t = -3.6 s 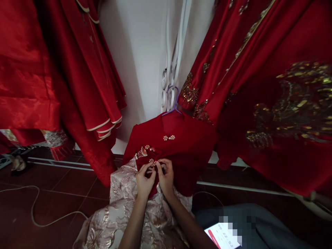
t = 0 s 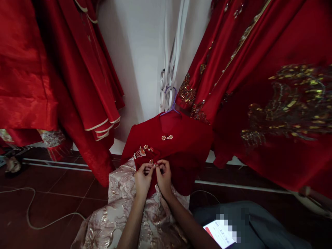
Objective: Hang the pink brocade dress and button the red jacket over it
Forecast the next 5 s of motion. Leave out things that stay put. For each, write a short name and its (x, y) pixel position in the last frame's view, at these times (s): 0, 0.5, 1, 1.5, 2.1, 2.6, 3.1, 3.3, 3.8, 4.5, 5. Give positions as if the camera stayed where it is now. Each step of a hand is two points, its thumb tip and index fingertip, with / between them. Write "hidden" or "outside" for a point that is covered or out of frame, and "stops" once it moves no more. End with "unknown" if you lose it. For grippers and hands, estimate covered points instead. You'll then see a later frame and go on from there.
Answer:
red jacket with flower clasps: (167, 147) (167, 147) (168, 147) (168, 147) (170, 147) (172, 146) (175, 133) (177, 130) (137, 159) (141, 169) (141, 169)
pink brocade dress: (147, 214) (147, 214) (147, 214) (147, 214) (147, 214) (147, 214) (147, 214) (147, 214) (169, 191) (167, 191) (166, 196)
left hand: (154, 168)/(152, 167) (154, 167)/(153, 162) (148, 150)/(149, 149) (149, 151)/(149, 149) (170, 140)/(169, 138) (169, 138)/(171, 138) (145, 132)/(145, 119) (138, 133)/(137, 122) (125, 140)/(125, 142) (141, 126)/(140, 129) (160, 142)/(160, 143)
right hand: (158, 167)/(159, 163) (160, 169)/(162, 166) (165, 171)/(165, 170) (164, 170)/(164, 170) (167, 171)/(165, 171) (188, 162)/(185, 162) (177, 131)/(188, 128) (191, 127)/(194, 132) (201, 132)/(202, 135) (213, 128)/(210, 127) (206, 149)/(203, 148)

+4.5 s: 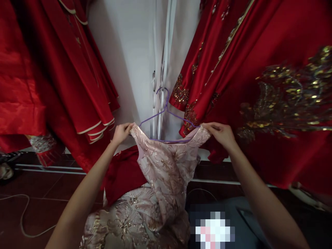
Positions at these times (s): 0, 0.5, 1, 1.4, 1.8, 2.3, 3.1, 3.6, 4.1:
red jacket with flower clasps: (124, 172) (124, 172) (124, 172) (124, 172) (124, 172) (124, 172) (125, 171) (123, 166) (142, 157)
left hand: (134, 127)/(134, 130) (153, 142)/(153, 144) (164, 151)/(165, 153) (176, 153)/(176, 156) (131, 138)/(131, 141) (129, 136)/(130, 136) (124, 153)/(123, 152) (125, 132)/(123, 138) (157, 116)/(153, 120)
right hand: (205, 127)/(203, 126) (198, 148)/(195, 147) (223, 135)/(223, 133) (202, 123)/(200, 122) (199, 122)/(198, 124) (198, 122)/(196, 125) (196, 124)/(195, 127) (196, 124)/(195, 127) (190, 126)/(194, 133)

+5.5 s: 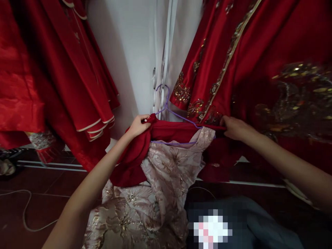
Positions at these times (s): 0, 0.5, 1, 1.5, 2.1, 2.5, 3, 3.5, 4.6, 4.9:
red jacket with flower clasps: (141, 147) (161, 137) (166, 136) (168, 148) (167, 151) (165, 151) (165, 152) (164, 148) stops
left hand: (149, 126)/(149, 126) (151, 127)/(151, 127) (146, 138)/(147, 134) (162, 148)/(158, 141) (161, 148)/(161, 146) (162, 150)/(162, 148) (163, 149)/(165, 149) (144, 159)/(157, 141) (169, 162)/(172, 156) (157, 159)/(155, 156)
right hand: (221, 131)/(221, 127) (185, 134)/(187, 132) (173, 140)/(176, 139) (169, 146)/(171, 141) (167, 148)/(168, 142) (167, 147)/(164, 142) (168, 148)/(165, 139) (160, 169)/(166, 148) (183, 164)/(186, 160) (166, 168)/(168, 159)

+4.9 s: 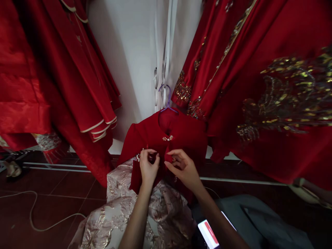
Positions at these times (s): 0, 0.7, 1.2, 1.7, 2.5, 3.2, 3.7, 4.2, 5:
left hand: (158, 157)/(156, 154) (150, 156)/(148, 150) (150, 155)/(148, 150) (149, 155)/(148, 149) (149, 168)/(151, 164) (154, 172)/(156, 171) (154, 173)/(153, 169) (154, 173)/(155, 170) (148, 173)/(150, 170)
right hand: (167, 165)/(169, 156) (152, 154)/(156, 148) (153, 152)/(156, 148) (153, 152)/(154, 149) (166, 160)/(162, 157) (165, 172)/(169, 171) (157, 170)/(156, 167) (158, 171)/(156, 167) (164, 171)/(163, 171)

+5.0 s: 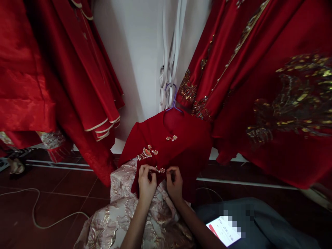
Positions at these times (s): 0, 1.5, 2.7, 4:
left hand: (152, 174)/(155, 170) (159, 172)/(159, 172) (154, 151)/(153, 150) (171, 134)/(173, 130)
right hand: (169, 172)/(168, 171) (167, 172)/(164, 170) (168, 175)/(171, 171) (180, 145)/(180, 138)

